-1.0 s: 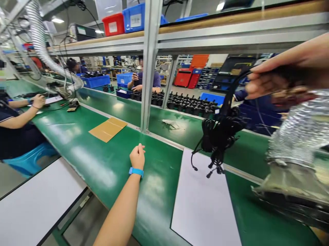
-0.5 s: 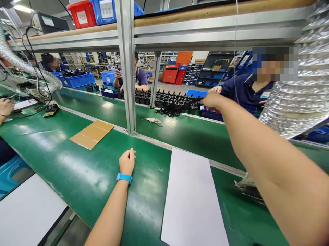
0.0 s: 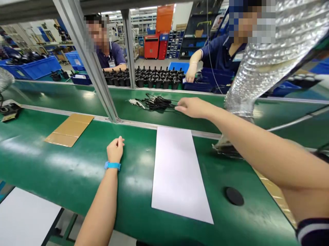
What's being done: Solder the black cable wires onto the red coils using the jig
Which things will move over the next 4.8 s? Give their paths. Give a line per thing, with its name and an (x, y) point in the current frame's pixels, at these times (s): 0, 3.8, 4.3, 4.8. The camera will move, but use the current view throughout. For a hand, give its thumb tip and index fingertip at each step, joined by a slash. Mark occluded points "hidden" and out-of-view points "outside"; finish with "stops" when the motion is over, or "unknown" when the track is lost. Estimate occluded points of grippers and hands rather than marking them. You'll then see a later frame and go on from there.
bundle of black cables: (156, 103) (97, 100) stops
red coil: hidden outside (251, 205) (162, 191)
right hand: (177, 111)/(178, 108) outside (258, 214)/(250, 208) (165, 201)/(164, 187)

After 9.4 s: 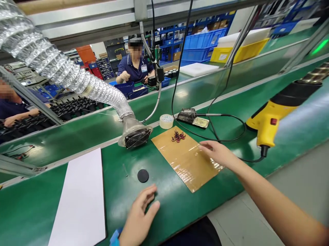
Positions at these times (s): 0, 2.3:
large taped cardboard sheet: (186, 157) (227, 178)
pile of red coils: (178, 137) (210, 156)
left hand: (157, 200)/(157, 190) (201, 191)/(197, 193)
right hand: (198, 148)/(196, 148) (233, 155)/(221, 150)

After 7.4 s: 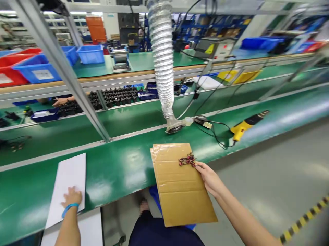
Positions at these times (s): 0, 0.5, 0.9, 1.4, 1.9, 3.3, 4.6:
white rectangular board: (68, 186) (66, 178) stops
large taped cardboard sheet: (181, 183) (158, 172) (145, 170) stops
small taped cardboard sheet: (153, 161) (143, 151) (138, 152) hidden hidden hidden hidden
pile of red coils: (188, 161) (165, 157) (152, 158) stops
red coil: hidden hidden (168, 159) (170, 159) (158, 175) (170, 172) (179, 188)
small black sleeve piece: hidden hidden hidden (209, 149) (209, 149) (206, 148) (193, 180)
right hand: (193, 166)/(193, 164) (172, 157)/(170, 158) (161, 160)/(160, 160) (168, 155)/(168, 154) (160, 175)/(159, 174) (202, 143)/(203, 144) (187, 176)/(180, 172)

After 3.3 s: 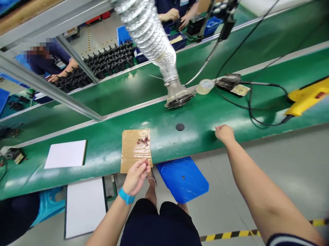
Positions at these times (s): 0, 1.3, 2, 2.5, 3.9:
red coil: (147, 163) (125, 201) (122, 200) (124, 214) (89, 224)
small black sleeve piece: (215, 130) (92, 236) outside outside (83, 229)
left hand: (147, 166)/(146, 161) (116, 210)/(128, 198) (112, 210)/(124, 198) (111, 229)/(126, 208) (89, 225)/(90, 220)
right hand: (213, 120)/(214, 122) (124, 198)/(129, 182) (117, 210)/(123, 184) (123, 214)/(128, 201) (178, 198)/(178, 197)

